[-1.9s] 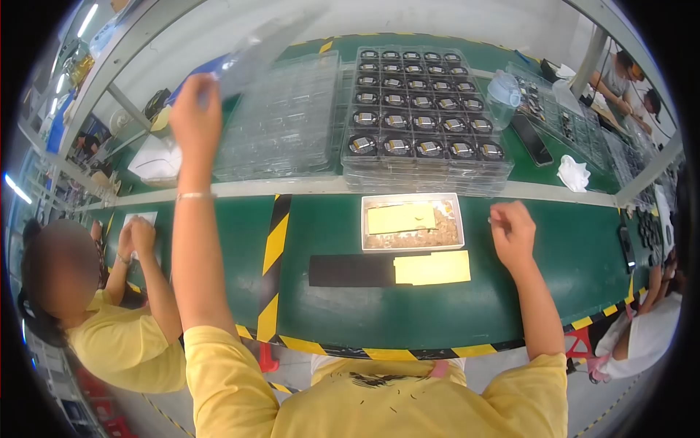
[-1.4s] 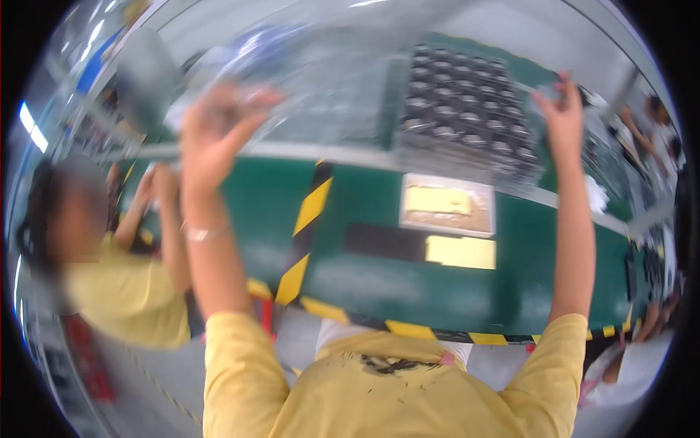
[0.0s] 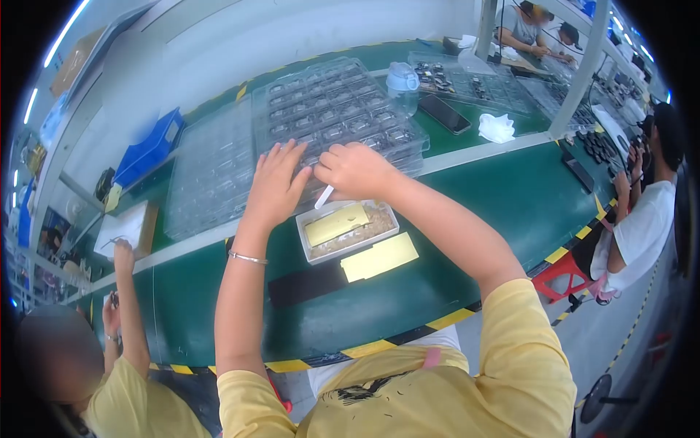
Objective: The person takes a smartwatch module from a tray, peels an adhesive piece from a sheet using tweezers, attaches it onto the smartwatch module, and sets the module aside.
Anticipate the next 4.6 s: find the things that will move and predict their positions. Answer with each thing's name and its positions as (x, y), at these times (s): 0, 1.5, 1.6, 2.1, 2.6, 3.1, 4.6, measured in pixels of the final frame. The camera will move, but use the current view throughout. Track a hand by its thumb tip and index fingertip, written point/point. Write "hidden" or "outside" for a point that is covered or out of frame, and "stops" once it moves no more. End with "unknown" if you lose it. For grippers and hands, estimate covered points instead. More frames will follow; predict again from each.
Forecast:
clear plastic tray: (331, 109) (345, 112) (339, 108) (331, 122) stops
metal tweezers: (326, 194) (384, 96) hidden hidden hidden hidden hidden
left hand: (308, 171)/(302, 148) (336, 129)/(323, 112) (330, 114)/(315, 101) (309, 105)/(296, 92) (316, 103)/(299, 94) (316, 104)/(299, 94) (314, 280)/(315, 265)
right hand: (326, 192)/(329, 173) (401, 112)/(402, 108) (386, 97)/(387, 94) (354, 88)/(360, 88) (354, 87)/(364, 89) (349, 85)/(352, 87) (609, 300)/(600, 328)

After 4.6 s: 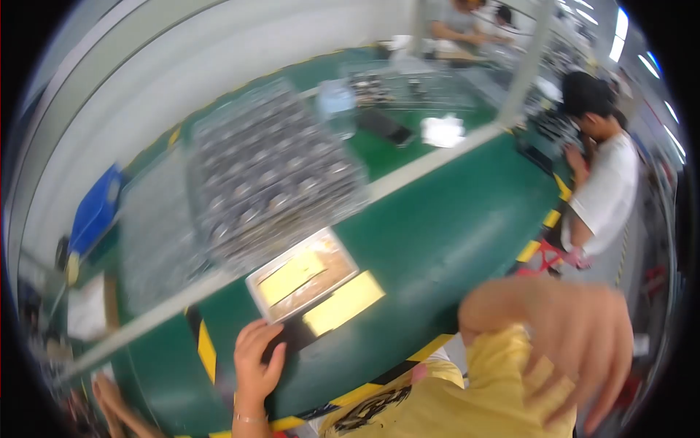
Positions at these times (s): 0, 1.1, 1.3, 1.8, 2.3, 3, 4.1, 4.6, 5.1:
metal tweezers: hidden hidden hidden (374, 167) (408, 228) (409, 226) (409, 229) (405, 234) (415, 254)
left hand: (282, 345)/(278, 331) (263, 330)/(263, 318) (264, 327)/(262, 318) (274, 346)/(271, 332) (280, 352)/(279, 338) (273, 348)/(271, 334) (276, 340)/(270, 328) (273, 339)/(269, 329) (256, 326)/(257, 326)
right hand: (599, 363)/(588, 390) (378, 136)/(396, 119) (377, 137)/(393, 118) (380, 162)/(387, 160) (387, 216)/(390, 227) (386, 216)/(389, 241) (385, 219)/(390, 246) (383, 222)/(391, 246) (386, 246)/(396, 259)

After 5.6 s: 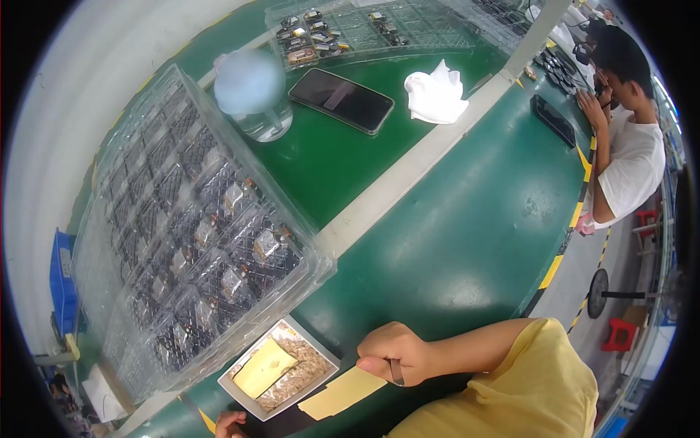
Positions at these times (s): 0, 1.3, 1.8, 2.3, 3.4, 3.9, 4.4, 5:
metal tweezers: (395, 370) hidden (385, 353) (404, 336) hidden (409, 353) (337, 435) outside
black round smartwatch module: hidden hidden hidden (163, 429) (163, 429) (158, 421) (246, 432) (306, 430)

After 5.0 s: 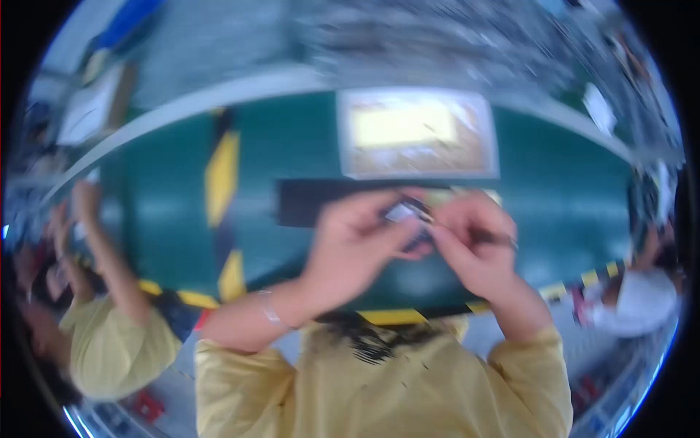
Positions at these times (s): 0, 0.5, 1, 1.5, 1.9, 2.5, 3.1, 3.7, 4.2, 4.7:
metal tweezers: (490, 238) (484, 235) (492, 236) (494, 244) (492, 248) (508, 223) (522, 169) (517, 162) (512, 157) (517, 219)
black round smartwatch module: (409, 222) (417, 218) (420, 226) (419, 234) (422, 240) (422, 242) (407, 238) (385, 223) (369, 232) (384, 233)
left hand: (411, 219)/(422, 194) (417, 221)/(426, 200) (419, 238)/(430, 226) (421, 248)/(432, 241) (425, 258)/(433, 249) (423, 259)/(428, 253) (399, 257)/(404, 245) (380, 243)/(390, 217) (374, 235)/(396, 204) (384, 237)/(402, 192)
right hand: (434, 227)/(440, 220) (434, 224)/(434, 220) (440, 230)/(443, 231) (439, 242)/(445, 241) (441, 249)/(445, 247) (479, 211)/(481, 211) (502, 153)/(501, 154) (485, 155)/(487, 148) (493, 151)/(493, 141) (524, 195)/(498, 209)

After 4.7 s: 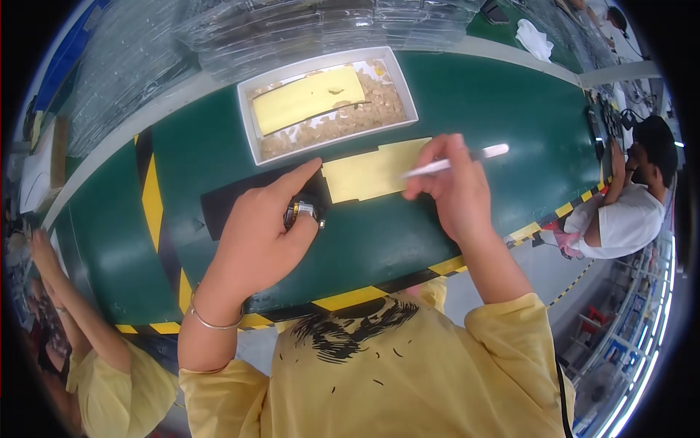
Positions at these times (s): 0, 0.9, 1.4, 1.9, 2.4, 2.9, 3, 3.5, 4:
metal tweezers: (455, 161) (447, 140) (417, 140) (394, 145) (396, 153) (395, 157) (394, 157) (386, 162) (387, 161)
black round smartwatch module: (304, 212) (308, 217) (300, 190) (300, 188) (300, 194) stops
tiny black adhesive piece: hidden (384, 144) (323, 192) (336, 178) (338, 190) (332, 191) (333, 190) (341, 198) (332, 199)
left hand: (302, 217)/(314, 164) (308, 223)/(320, 159) (300, 191)/(304, 156) (301, 188)/(310, 152) (300, 196)/(309, 157) (304, 196)/(311, 161) stops
right hand: (455, 133)/(430, 156) (421, 140)/(428, 134) (407, 146)/(411, 127) (396, 143)/(398, 133) (398, 151)/(403, 137) (395, 157)/(401, 140) (395, 158)/(400, 140) (394, 166)/(398, 143) (390, 165)/(394, 146)

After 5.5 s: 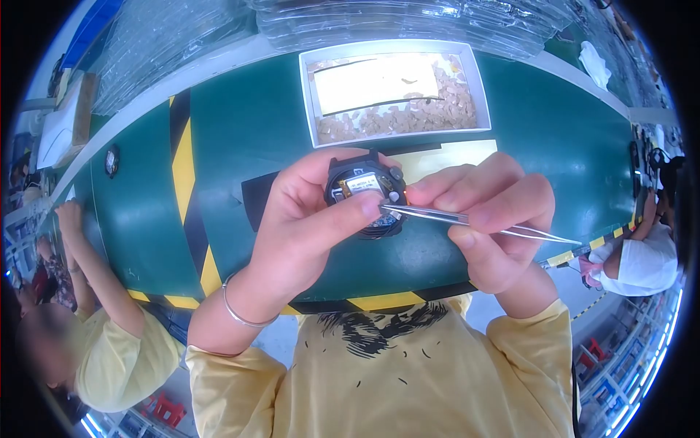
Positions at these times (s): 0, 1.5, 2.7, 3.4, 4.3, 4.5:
metal tweezers: (479, 223) (435, 254) (454, 255) (462, 247) (520, 235) (496, 237)
black round smartwatch module: (366, 196) (362, 214) (359, 215) (362, 214) (189, 64) outside
left hand: (370, 204)/(381, 164) (364, 200)/(391, 170) (366, 206)/(387, 174) (372, 207)/(389, 173) (170, 60)/outside outside
right hand: (451, 233)/(477, 222) (422, 243)/(437, 260) (422, 252)/(437, 250) (420, 233)/(441, 240) (461, 223)/(483, 219) (453, 228)/(473, 227)

